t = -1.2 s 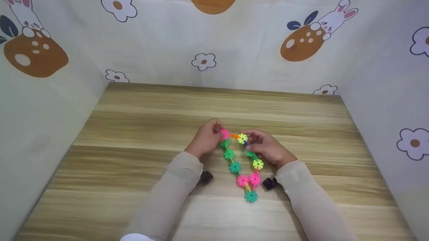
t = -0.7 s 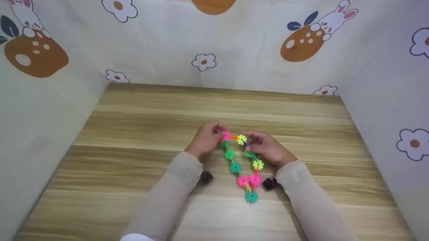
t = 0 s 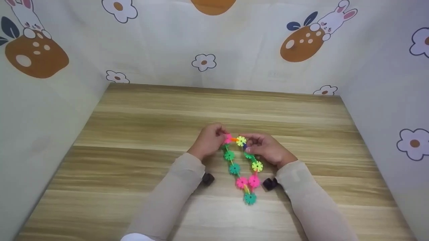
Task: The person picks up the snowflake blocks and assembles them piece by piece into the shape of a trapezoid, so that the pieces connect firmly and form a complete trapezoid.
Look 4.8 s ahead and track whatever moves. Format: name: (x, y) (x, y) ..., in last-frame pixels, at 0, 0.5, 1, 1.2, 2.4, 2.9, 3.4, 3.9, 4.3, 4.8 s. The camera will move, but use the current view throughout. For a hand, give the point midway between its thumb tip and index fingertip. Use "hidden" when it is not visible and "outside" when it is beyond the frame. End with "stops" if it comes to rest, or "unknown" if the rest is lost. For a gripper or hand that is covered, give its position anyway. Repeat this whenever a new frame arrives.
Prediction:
green snowflake block: hidden (214, 134) (216, 142) (216, 140) (220, 134) (221, 136) (222, 137) (231, 140) (232, 138) (234, 137)
left hand: (224, 136) (209, 133) (210, 144) (211, 141) (213, 134) (215, 136) (216, 137) (226, 140) (226, 146) (227, 147)

